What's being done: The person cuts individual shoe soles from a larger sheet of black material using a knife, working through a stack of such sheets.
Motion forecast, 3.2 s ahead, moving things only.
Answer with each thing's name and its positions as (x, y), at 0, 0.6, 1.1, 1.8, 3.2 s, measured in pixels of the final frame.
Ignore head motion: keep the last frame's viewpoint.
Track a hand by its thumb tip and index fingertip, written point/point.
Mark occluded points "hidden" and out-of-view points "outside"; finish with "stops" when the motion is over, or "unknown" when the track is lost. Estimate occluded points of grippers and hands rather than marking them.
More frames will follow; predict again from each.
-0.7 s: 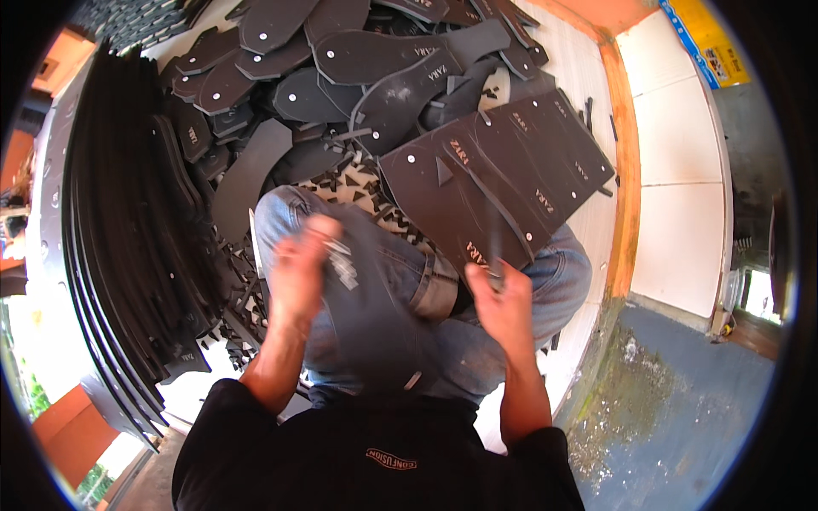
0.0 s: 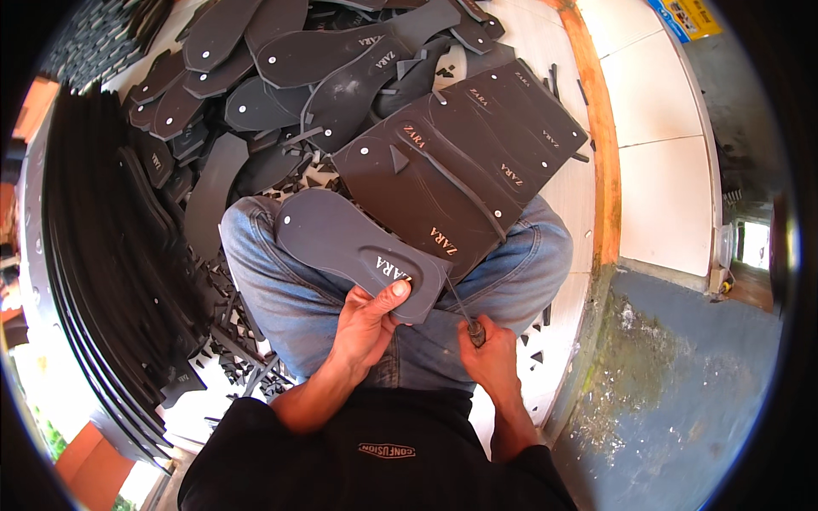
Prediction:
black ZARA shoe sole: (358, 253) (263, 31) outside hidden hidden
cutting knife: (468, 319) (475, 278) (477, 220) (451, 347) (419, 319)
black sheet printed with ZARA soles: (460, 166) (460, 166) (470, 158) (407, 204) (375, 212)
left hand: (402, 284)/(405, 274) (302, 77)/(309, 70) (422, 251)/(421, 247) (348, 272)/(359, 269) (351, 286)/(360, 298)
right hand: (461, 327)/(473, 336) (459, 290)/(466, 303) (484, 233)/(494, 217) (431, 359)/(446, 367) (416, 329)/(424, 326)

